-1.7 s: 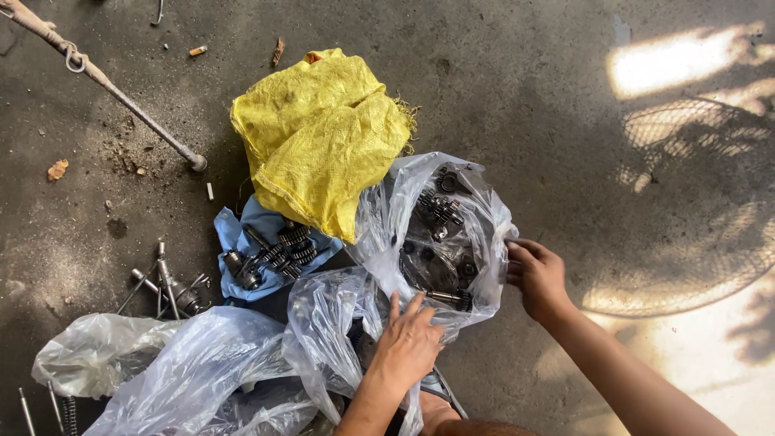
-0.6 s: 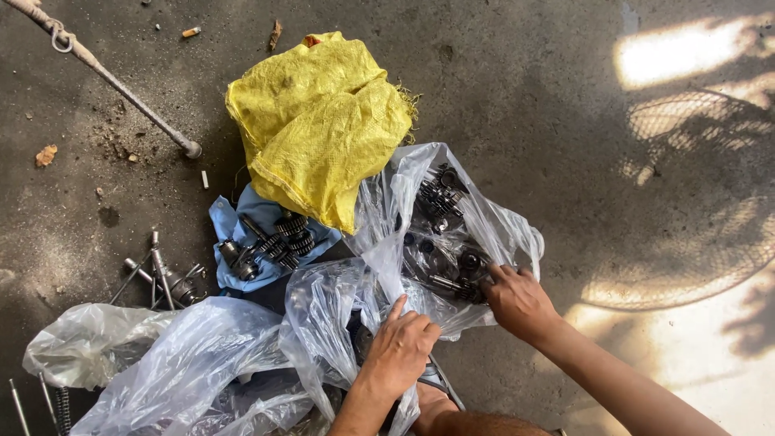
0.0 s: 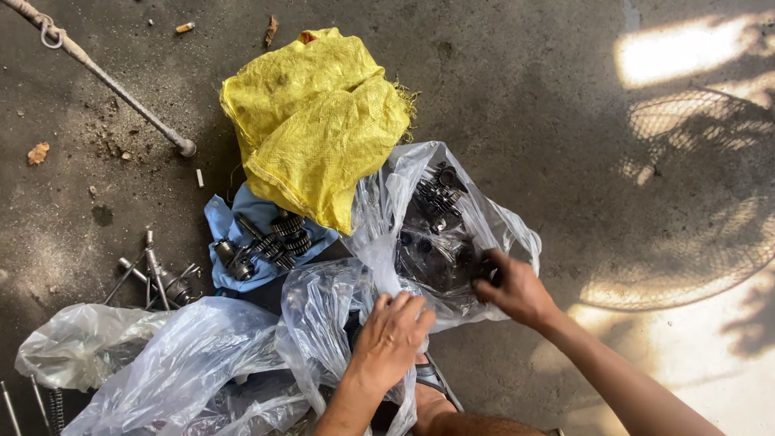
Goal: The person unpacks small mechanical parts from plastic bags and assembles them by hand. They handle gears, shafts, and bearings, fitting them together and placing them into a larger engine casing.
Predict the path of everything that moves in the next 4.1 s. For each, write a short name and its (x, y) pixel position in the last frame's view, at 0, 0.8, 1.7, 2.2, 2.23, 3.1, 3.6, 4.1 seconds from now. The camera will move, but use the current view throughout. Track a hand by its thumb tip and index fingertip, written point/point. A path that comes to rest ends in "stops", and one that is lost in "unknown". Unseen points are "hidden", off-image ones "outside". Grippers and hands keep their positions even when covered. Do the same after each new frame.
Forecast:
clear plastic bag of dark gears: (436, 236) (428, 242) (442, 225) (436, 217) stops
whitish plastic bag of small parts: (188, 367) (188, 367) (188, 367) (188, 367) (188, 367) (221, 348) (190, 362) (224, 337)
clear plastic bag with perforated clutch part: (329, 325) (340, 330) (349, 319) (360, 303) stops
left hand: (422, 342)/(426, 320) (370, 351)/(375, 344) (377, 342)/(382, 335) (295, 414)/(291, 400) (278, 418)/(269, 404) (227, 403)/(226, 387) (163, 384)/(156, 370) (200, 385)/(179, 365)
right hand: (476, 283)/(477, 262) (432, 303)/(402, 288) (435, 252)/(414, 239) (353, 289)/(359, 275) (336, 303)/(342, 289) (273, 359)/(269, 357) (225, 375)/(203, 357) (249, 337)/(237, 326)

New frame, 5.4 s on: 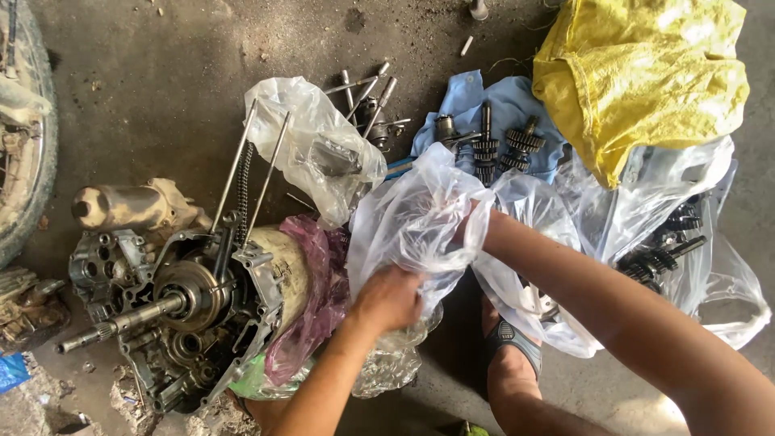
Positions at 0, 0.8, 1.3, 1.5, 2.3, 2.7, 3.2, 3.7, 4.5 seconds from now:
left hand: (411, 291)/(422, 264) (397, 235)/(407, 207) (403, 231)/(400, 211) (402, 223)/(402, 195) (404, 242)/(414, 217) (403, 266)/(410, 241) (401, 242)/(394, 223) (404, 240)/(400, 234) (437, 265)/(440, 256)
right hand: (477, 253)/(462, 242) (478, 269)/(466, 257) (453, 266)/(441, 251) (452, 267)/(440, 251) (454, 237)/(447, 233) (453, 222)/(447, 213) (457, 226)/(449, 209) (449, 242)/(450, 233) (458, 262)/(445, 254)

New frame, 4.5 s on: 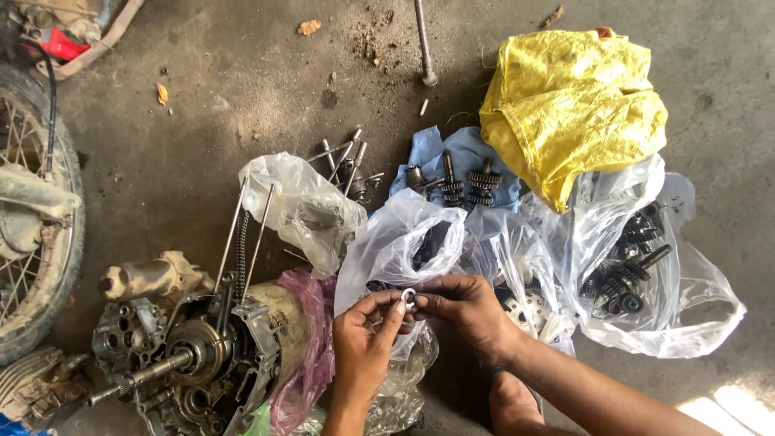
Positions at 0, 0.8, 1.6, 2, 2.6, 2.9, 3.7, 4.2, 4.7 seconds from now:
small silver washer: (409, 297) (397, 290) (336, 322) (351, 322) (437, 351) (415, 372) hidden hidden hidden
transmission shaft with stacked gears: (483, 184) (485, 195) (491, 186) (520, 190) (494, 329) (474, 328) (212, 394) (245, 414) (233, 407)
left hand: (402, 304)/(405, 295) (386, 294)/(391, 290) (322, 336)/(323, 335) (337, 337)/(350, 300) (427, 374)/(426, 345) (408, 397)/(403, 356) outside outside outside/(168, 417)
right hand: (423, 299)/(412, 293) (477, 222)/(488, 172) (475, 205)/(496, 174) (531, 210)/(525, 167) (560, 288)/(445, 280) (518, 265)/(407, 297) outside outside outside/(177, 431)

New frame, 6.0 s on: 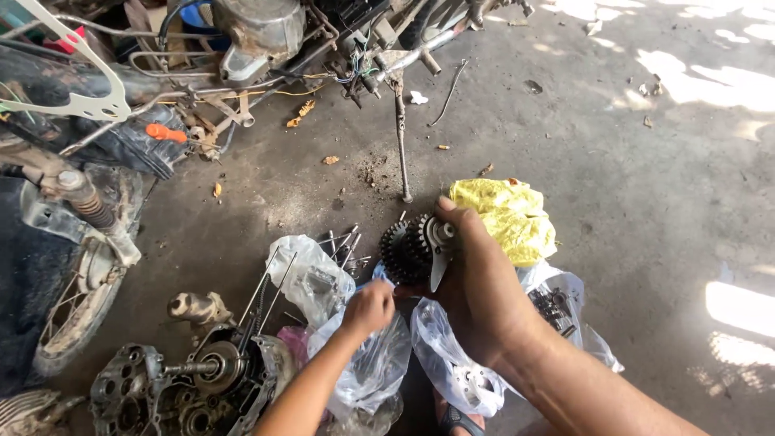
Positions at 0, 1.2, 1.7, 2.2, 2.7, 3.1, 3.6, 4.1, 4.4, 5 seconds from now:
transmission shaft with stacked gears: (415, 249) (366, 259) (284, 397) outside outside outside outside outside outside outside
metal shift drum with forks: hidden (338, 274) outside outside outside outside outside outside outside outside
left hand: (391, 301)/(387, 301) (348, 266)/(329, 232) outside/(165, 387) outside outside outside/(156, 433) outside/(198, 407) outside/(188, 410) outside/(203, 397) outside/(198, 409)
right hand: (449, 206)/(409, 226) (397, 207)/(360, 237) (291, 335)/(282, 380) (240, 433)/outside (264, 435)/(251, 427) (255, 428)/outside (240, 426)/outside (265, 383)/(248, 407) (257, 380)/(254, 417) outside/(211, 433)

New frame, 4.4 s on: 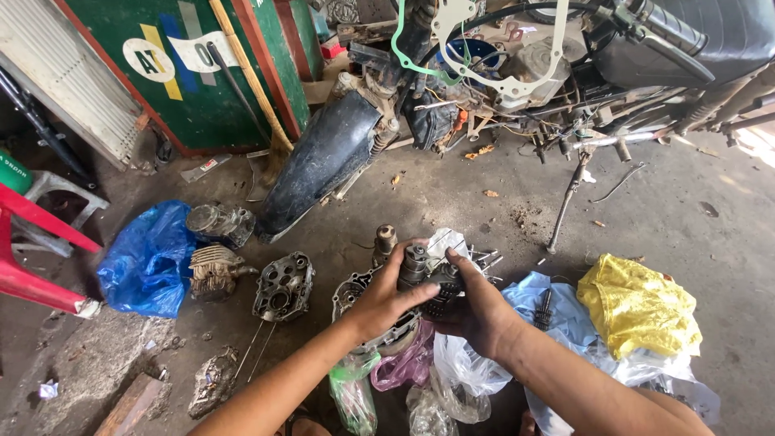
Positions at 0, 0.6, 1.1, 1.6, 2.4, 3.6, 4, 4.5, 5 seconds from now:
whitish plastic bag of small parts: (467, 366) (467, 366) (467, 366) (467, 366) (453, 341) (455, 359) (477, 325) (463, 346) (460, 355)
transmission shaft with stacked gears: (444, 292) (428, 298) (430, 294) (488, 284) (565, 332) (515, 400) (506, 413) (516, 416) (526, 406)
metal shift drum with forks: (414, 268) (408, 269) (415, 265) (468, 265) (551, 327) (492, 384) (480, 398) (495, 400) (505, 389)
left hand: (439, 298)/(426, 243) (413, 272)/(418, 249) (424, 275)/(416, 228) (483, 276)/(467, 224) (447, 388)/(449, 347) (437, 383)/(434, 384) (475, 326)/(469, 291) (466, 354)/(466, 357) (471, 365)/(481, 352)
right hand: (454, 254)/(429, 284) (433, 260)/(410, 273) (437, 248)/(405, 259) (481, 242)/(459, 264) (578, 313)/(549, 315) (510, 362)/(468, 371) (489, 381)/(464, 375) (503, 384)/(479, 384) (520, 369)/(485, 378)

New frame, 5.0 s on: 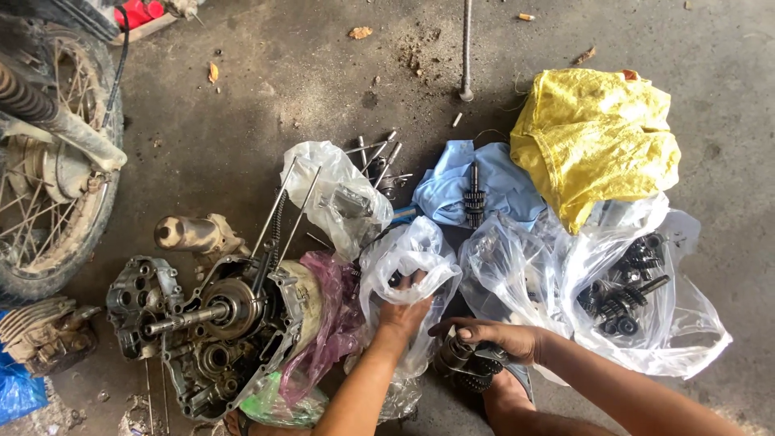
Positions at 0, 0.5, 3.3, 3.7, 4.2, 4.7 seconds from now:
whitish plastic bag of small parts: (409, 281) (405, 280) (371, 327) stops
transmission shaft with stacked gears: (482, 366) (480, 366) hidden hidden hidden (499, 290)
metal shift drum with forks: (454, 354) (454, 351) hidden hidden hidden (476, 310)
left hand: (423, 292)/(430, 271) (415, 291)/(424, 271) (221, 390)/(215, 355) (219, 375)/(224, 351) (214, 370)/(229, 357) (225, 357)/(234, 356)

